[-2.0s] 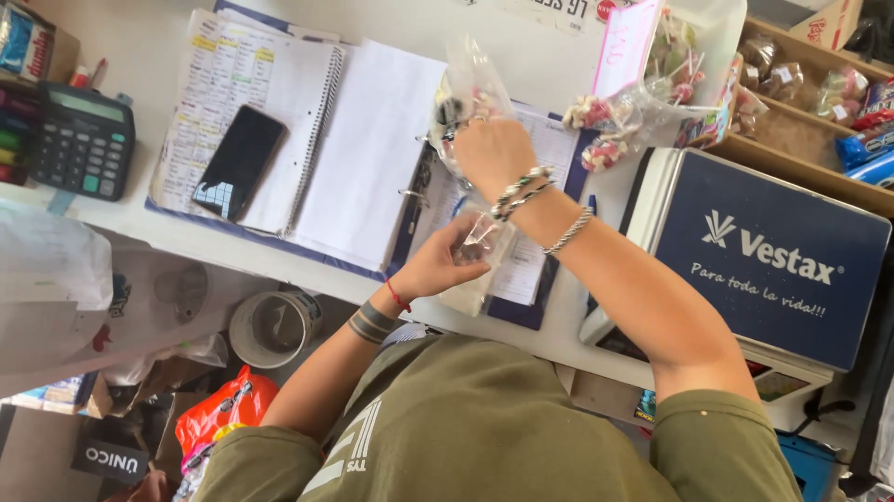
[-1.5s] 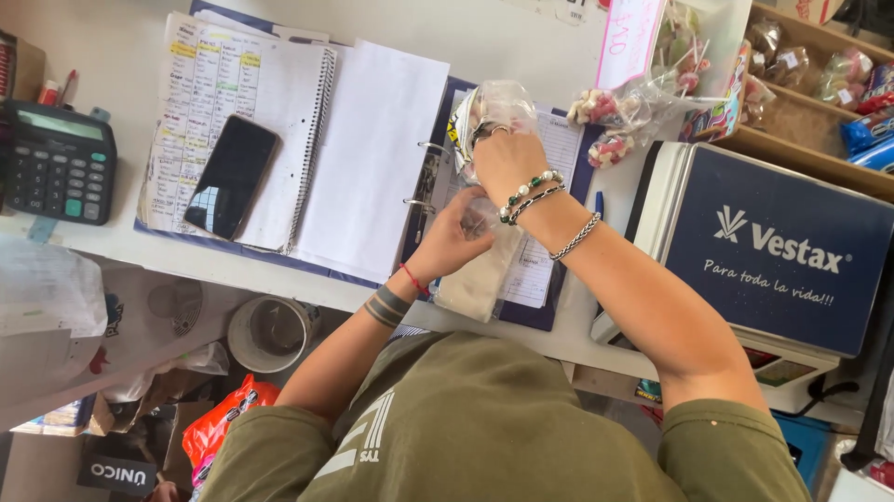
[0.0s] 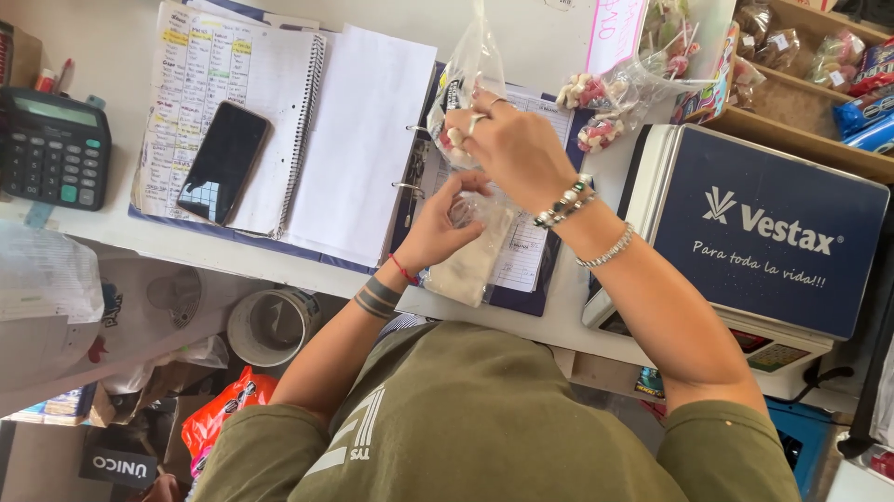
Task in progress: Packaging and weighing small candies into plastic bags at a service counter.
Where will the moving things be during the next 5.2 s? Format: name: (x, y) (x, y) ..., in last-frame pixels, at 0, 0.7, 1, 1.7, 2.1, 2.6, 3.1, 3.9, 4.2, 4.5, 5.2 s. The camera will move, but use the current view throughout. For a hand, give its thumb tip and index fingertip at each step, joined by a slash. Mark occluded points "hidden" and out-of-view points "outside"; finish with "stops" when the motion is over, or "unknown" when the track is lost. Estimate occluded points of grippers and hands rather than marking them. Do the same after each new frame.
large Piñata candy bag: (468, 95) (468, 120) stops
small clear plastic bag: (468, 212) (523, 270) (570, 295) (673, 295) (767, 252) (754, 234) (769, 231) (815, 237) (800, 239) (814, 244) (823, 242)
handful of pink and white candies: (454, 139) (572, 253) (633, 302) (728, 300) hidden hidden hidden hidden hidden hidden hidden
left hand: (480, 222)/(486, 179) (560, 299)/(565, 255) (619, 330)/(628, 294) (718, 354)/(750, 323) (759, 298)/(809, 221) (675, 281)/(708, 226) (638, 289)/(655, 236) (600, 289)/(611, 242) (593, 289)/(606, 242) (581, 290)/(593, 243) (465, 194)/(457, 169)
right hand: (461, 141)/(465, 134) (566, 262)/(566, 244) (635, 311)/(627, 302) (756, 342)/(758, 323) (843, 268)/(840, 274) (794, 264)/(822, 243) (863, 241)/(867, 244) (870, 242)/outside (823, 249)/(891, 227) (840, 265)/(882, 247) (605, 241)/(601, 223)

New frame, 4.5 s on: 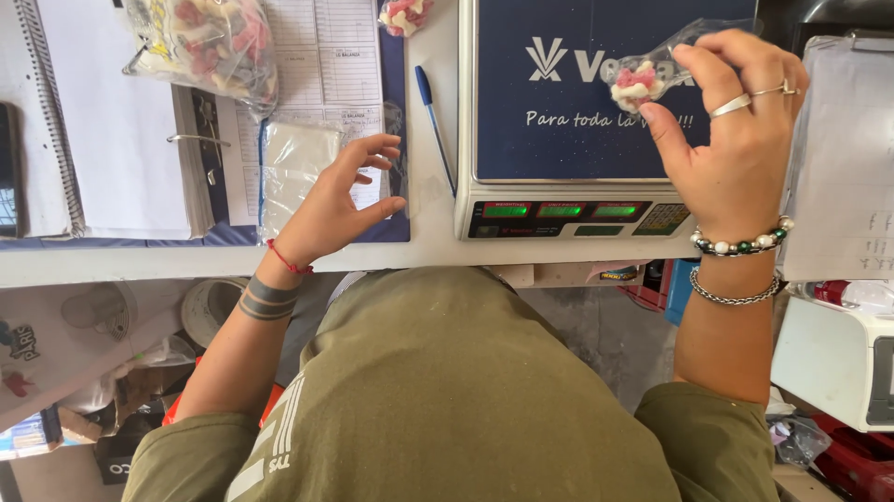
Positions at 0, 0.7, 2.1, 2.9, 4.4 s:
large Piñata candy bag: (207, 39) (207, 39) (227, 10) (204, 5) (213, 33)
left hand: (400, 204)/(396, 146) (196, 128)/(161, 100) (250, 97)/(156, 11) (253, 92)/(152, 12) (685, 13)/(710, 1)
right hand: (643, 94)/(682, 56) (378, 141)/(365, 121) (251, 58)/(263, 74) (221, 79)/(221, 78) (728, 44)/(724, 19)

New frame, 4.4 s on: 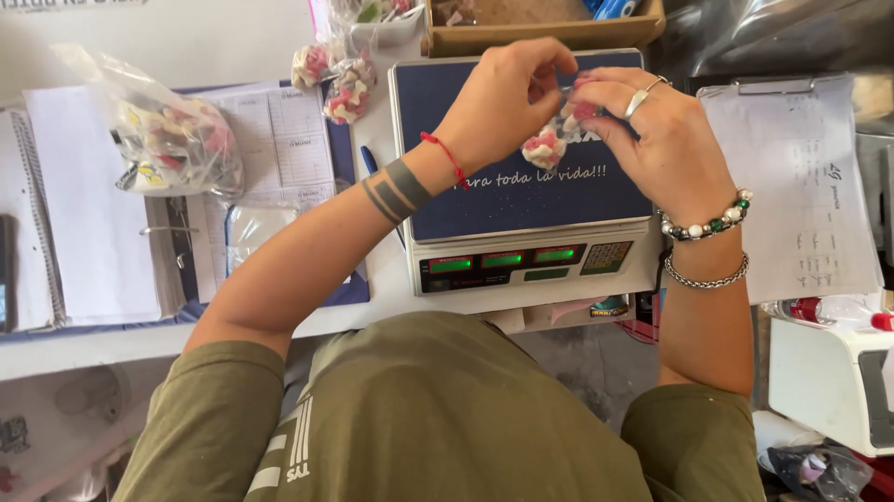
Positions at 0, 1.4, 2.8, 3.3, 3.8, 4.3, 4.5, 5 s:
large Piñata candy bag: (170, 139) (170, 139) (170, 139) (170, 139) (170, 139) (185, 119) (212, 119) (256, 123)
small clear plastic bag: (556, 132) (540, 143) (487, 159) (529, 151) (508, 161) (541, 177) stops
left hand: (553, 93)/(569, 83) (519, 138)/(513, 93) (242, 256)/(231, 228) (252, 261)/(242, 233) (197, 253)/(174, 228) (248, 183)/(121, 128) (243, 178)/(139, 123) (242, 175)/(167, 128)
right hand: (585, 116)/(573, 98) (551, 168)/(565, 114) (501, 134)/(502, 139) (536, 121)/(535, 110) (449, 182)/(442, 150) (230, 155)/(234, 166) (253, 150)/(260, 162) (307, 159)/(312, 168)

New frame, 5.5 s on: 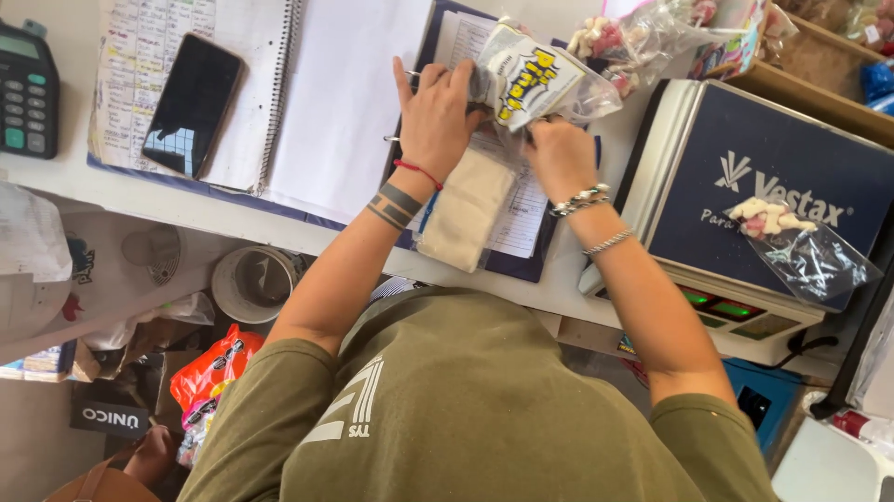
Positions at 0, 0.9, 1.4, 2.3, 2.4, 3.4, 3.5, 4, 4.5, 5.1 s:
large Piñata candy bag: (538, 84) (534, 93) (535, 111) stops
small clear plastic bag: (796, 244) (796, 244) (796, 244) (835, 254) (837, 241) (855, 209) (857, 203) (843, 230) (835, 229) (835, 229)
bunch of dark gray candies: hidden (585, 161) outside (882, 273) hidden hidden hidden hidden hidden hidden
left hand: (481, 110)/(468, 74) (477, 116)/(474, 70) (696, 209)/(721, 199) outside/(890, 268) outside outside (893, 179)/outside (679, 225)/(717, 210) (596, 231)/(616, 221) (506, 219)/(516, 202)
right hand: (521, 139)/(538, 144) (574, 165)/(579, 151) (880, 336)/outside (858, 280)/outside (871, 279)/outside outside outside (843, 260)/outside (884, 300)/outside outside

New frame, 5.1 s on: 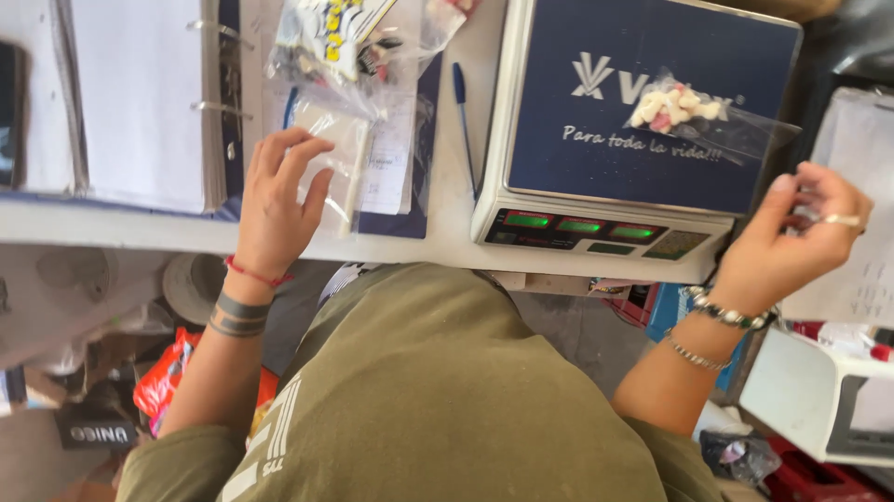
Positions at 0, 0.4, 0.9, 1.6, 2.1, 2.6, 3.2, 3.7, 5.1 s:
small clear plastic bag: (701, 117) (701, 117) (701, 117) (673, 110) (678, 122) (678, 122) (678, 122) (678, 126) (687, 127)
white bone-shaped candy: hidden hidden hidden hidden (738, 172) (766, 189) (710, 156) (682, 156) (787, 204)
left hand: (325, 168)/(328, 146) (358, 168)/(370, 149) (379, 180)/(388, 161) (394, 191)/(404, 173) (393, 188)/(403, 171) (382, 190)/(393, 175) stops
right hand: (784, 179)/(789, 167) (769, 147)/(757, 136) (779, 161)/(772, 118) (686, 118)/(698, 106) (745, 172)/(751, 177) (775, 192)/(780, 196) (718, 163)/(733, 163) (728, 168)/(736, 163) (796, 211)/(800, 203)

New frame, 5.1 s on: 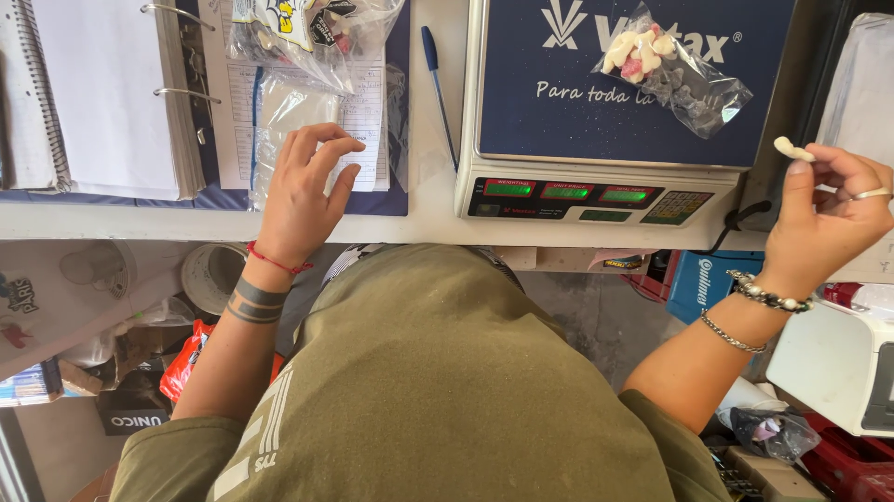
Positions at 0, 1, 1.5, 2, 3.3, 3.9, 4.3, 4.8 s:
large Piñata candy bag: (307, 28) (307, 28) (307, 28) (307, 28) outside (315, 329) outside outside
small clear plastic bag: (668, 72) (668, 72) (676, 72) outside hidden hidden hidden hidden
left hand: (350, 162)/(357, 147) (262, 168)/(262, 151) (327, 149)/(334, 133) (295, 155)/(296, 135) (311, 70)/outside (348, 347)/(407, 279) (491, 444)/(531, 413) outside
right hand: (805, 157)/(808, 148) (385, 72)/(358, 28) (687, 117)/(758, 77) outside outside (244, 352)/(286, 306) outside outside

